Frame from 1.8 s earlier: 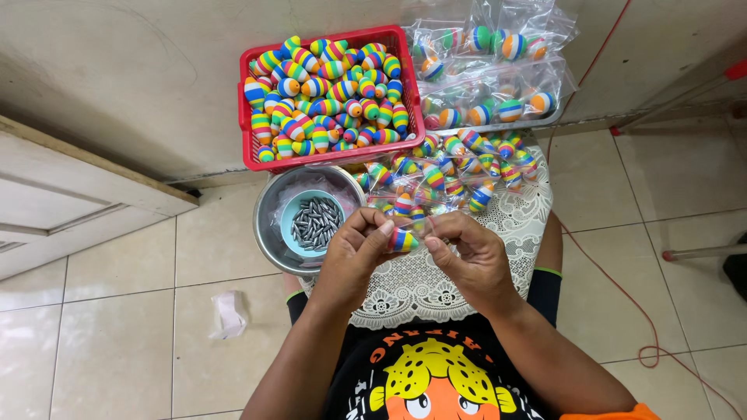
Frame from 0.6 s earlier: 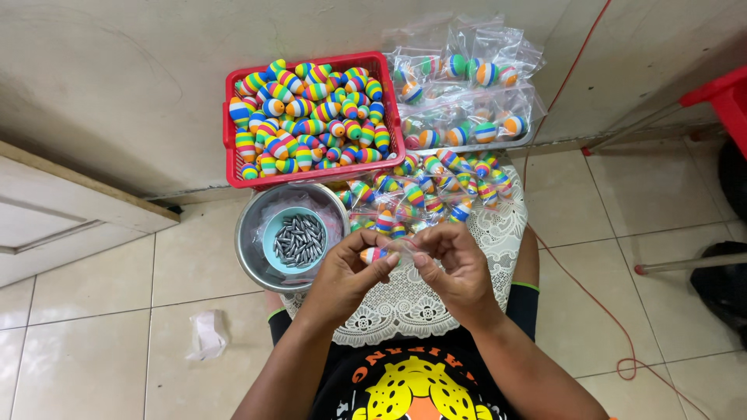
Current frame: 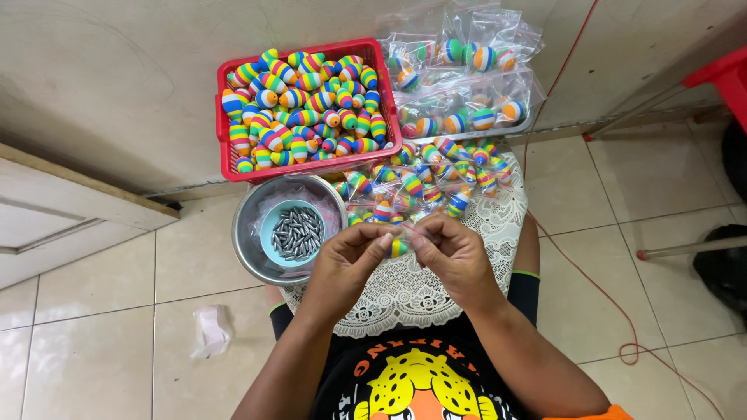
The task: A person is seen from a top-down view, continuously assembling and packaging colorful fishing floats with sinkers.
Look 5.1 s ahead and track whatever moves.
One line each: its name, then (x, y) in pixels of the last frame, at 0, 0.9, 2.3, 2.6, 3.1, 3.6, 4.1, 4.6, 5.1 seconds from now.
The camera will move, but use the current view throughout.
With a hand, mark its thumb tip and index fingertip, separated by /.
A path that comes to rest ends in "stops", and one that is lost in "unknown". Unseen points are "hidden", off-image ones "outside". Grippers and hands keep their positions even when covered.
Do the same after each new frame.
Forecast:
striped float in a small clear bag: (397, 246) (394, 242) (391, 246) (385, 249) (384, 252) (409, 261) (444, 184) (431, 180) (431, 180)
left hand: (393, 239)/(400, 233) (396, 222)/(402, 220) (398, 229)/(397, 239) (383, 229)/(386, 234) (376, 237)/(378, 240) (403, 254)/(399, 245) (378, 244)/(378, 238) (374, 242)/(374, 235) (318, 231)/(319, 222)
right hand: (413, 239)/(412, 243) (413, 234)/(408, 237) (398, 239)/(397, 240) (401, 245)/(398, 246) (403, 257)/(404, 261) (420, 258)/(414, 256) (453, 183)/(454, 182) (429, 204)/(432, 202) (432, 209)/(432, 197)

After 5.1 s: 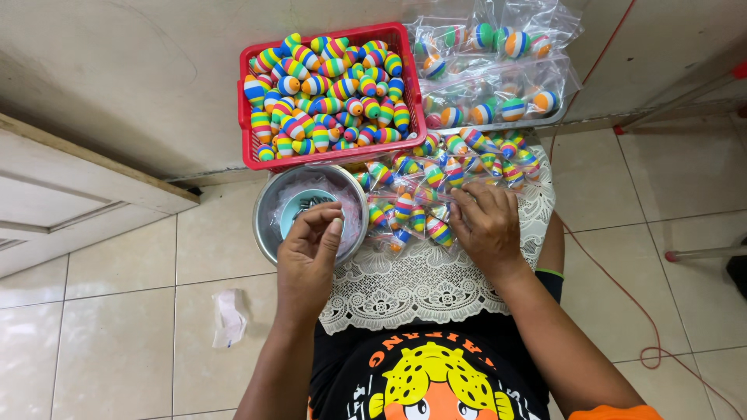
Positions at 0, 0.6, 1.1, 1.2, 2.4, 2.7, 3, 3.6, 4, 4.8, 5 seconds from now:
small clear zip bag: hidden hidden hidden hidden hidden hidden hidden hidden (344, 201) (311, 189) (305, 186)
left hand: (337, 224)/(339, 215) (275, 211)/(273, 205) (260, 213)/(262, 214) (268, 220)/(266, 221) (350, 233)/(343, 235) (351, 233)/(347, 230) (356, 225)/(352, 220) (353, 216)/(348, 216) (352, 216)/(348, 215) (313, 206)/(308, 203) (318, 214)/(306, 204)
right hand: (453, 204)/(454, 191) (456, 205)/(454, 191) (461, 209)/(458, 192) (462, 209)/(458, 194) (466, 231)/(460, 219) (461, 235)/(457, 225) stops

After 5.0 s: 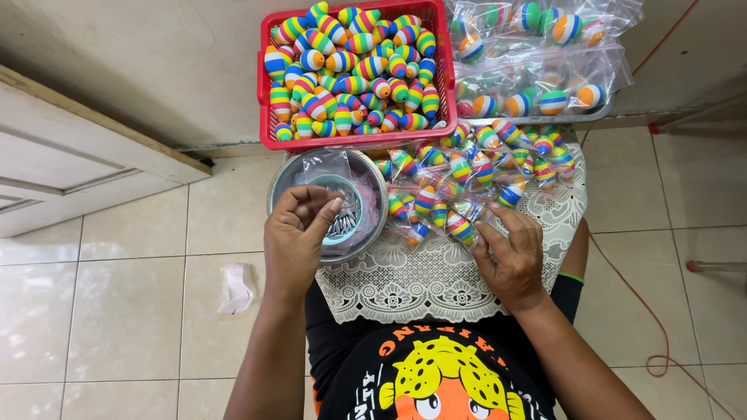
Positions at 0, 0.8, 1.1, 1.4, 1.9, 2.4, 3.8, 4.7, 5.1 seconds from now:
small clear zip bag: (327, 173) (404, 224) (415, 225) (421, 220) (431, 237) (433, 244) (430, 242) stops
left hand: (339, 204)/(327, 191) (406, 213)/(405, 226) (413, 219)/(412, 235) (394, 229)/(401, 239) (446, 265)/(442, 203) (446, 258)/(443, 229) (447, 267)/(437, 201) (442, 249)/(438, 215) (438, 246)/(432, 210)
right hand: (481, 235)/(478, 227) (428, 255)/(422, 247) (421, 240)/(412, 238) (463, 209)/(458, 216) (437, 227)/(452, 250) (455, 226)/(453, 260) (450, 238)/(438, 240) (426, 251)/(426, 234) (435, 250)/(435, 241)

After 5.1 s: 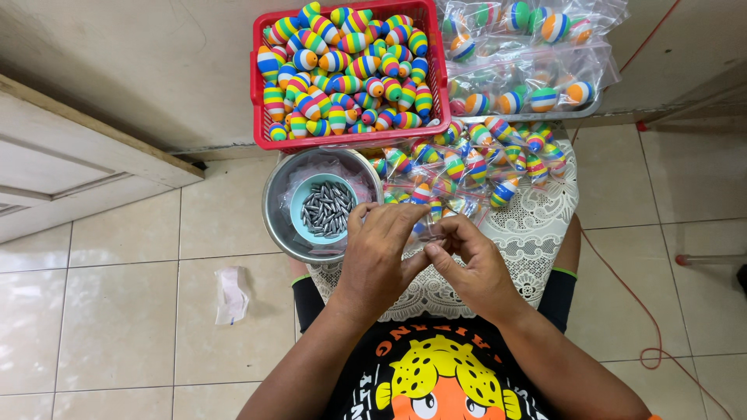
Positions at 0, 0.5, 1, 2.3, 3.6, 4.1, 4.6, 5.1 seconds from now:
small clear zip bag: (421, 236) (415, 234) (413, 232) (366, 224) (389, 209) (404, 224) stops
rainbow striped float with green tip: hidden hidden hidden (404, 103) (431, 174) (435, 209) (426, 215) (420, 218)
left hand: (434, 243)/(427, 207) (429, 236)/(423, 205) (426, 240)/(420, 206) (387, 229)/(370, 201) (395, 222)/(380, 189) (422, 231)/(412, 194) (427, 233)/(417, 196) (430, 234)/(419, 197)
right hand: (431, 248)/(430, 238) (428, 248)/(427, 233) (427, 252)/(425, 236) (395, 115)/(394, 87) (433, 189)/(434, 155) (447, 223)/(448, 186) (447, 223)/(443, 200) (438, 222)/(435, 202)

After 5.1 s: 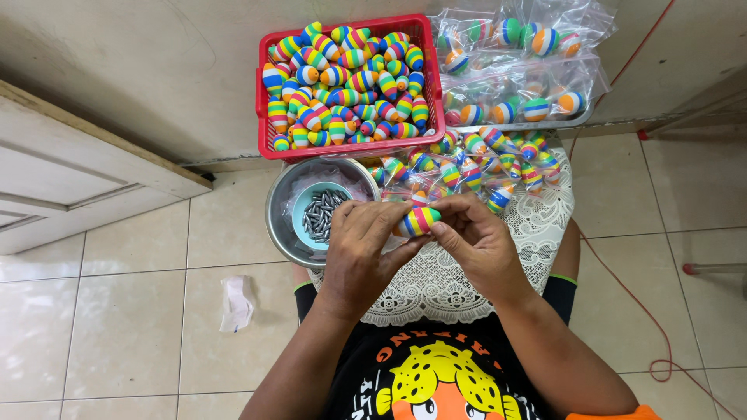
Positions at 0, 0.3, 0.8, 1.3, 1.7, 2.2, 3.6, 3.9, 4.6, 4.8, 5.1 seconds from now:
small clear zip bag: (402, 231) (401, 230) (406, 229) (407, 229) (407, 223) (402, 226) (405, 232) (411, 236) (422, 229) stops
rainbow striped float with green tip: (417, 220) (416, 221) (414, 225) (405, 230) (402, 224) (396, 227) (400, 235) (406, 240) (421, 235) stops
left hand: (426, 236)/(414, 200) (426, 237)/(412, 201) (428, 239)/(419, 204) (427, 238)/(420, 205) (421, 240)/(403, 202) (422, 240)/(393, 186) (411, 236)/(394, 191) (425, 246)/(424, 231) (422, 223)/(421, 223) (426, 228)/(425, 224) (418, 223)/(420, 220)
right hand: (434, 225)/(431, 206) (429, 226)/(430, 206) (427, 229)/(424, 210) (424, 229)/(417, 222) (436, 226)/(427, 214) (428, 233)/(418, 226) (430, 237)/(430, 239) (434, 238)/(435, 238) (435, 234)/(435, 232) (430, 233)/(433, 234) (438, 227)/(436, 226)

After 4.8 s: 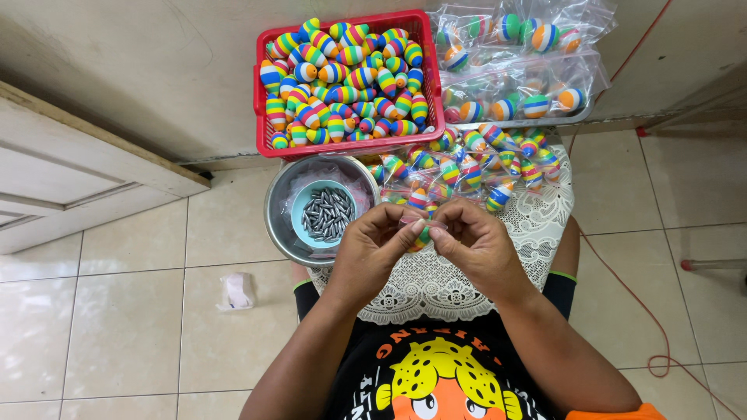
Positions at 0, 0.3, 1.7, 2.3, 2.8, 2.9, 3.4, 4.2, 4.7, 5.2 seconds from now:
small clear zip bag: (420, 230) (422, 230) (423, 241) (421, 240) (417, 236) (415, 235) (409, 233) (426, 250) (421, 250) (422, 258)
rainbow striped float with green tip: (419, 236) (421, 237) (423, 248) (421, 246) (415, 243) (414, 241) (406, 238) (426, 256) (417, 254) (418, 261)
left hand: (426, 224)/(425, 221) (417, 219)/(419, 217) (422, 224)/(421, 229) (430, 234)/(422, 231) (415, 228)/(414, 235) (409, 226)/(410, 232) (400, 224)/(401, 229) (431, 243)/(429, 245) (415, 236)/(417, 238) (430, 261)/(429, 256)
right hand: (430, 230)/(432, 230) (438, 223)/(435, 223) (426, 230)/(425, 229) (424, 235)/(422, 234) (426, 238)/(426, 241) (427, 237)/(426, 241) (427, 241)/(427, 249) (431, 248)/(429, 251) (432, 254)/(449, 264) (432, 266)/(428, 264)

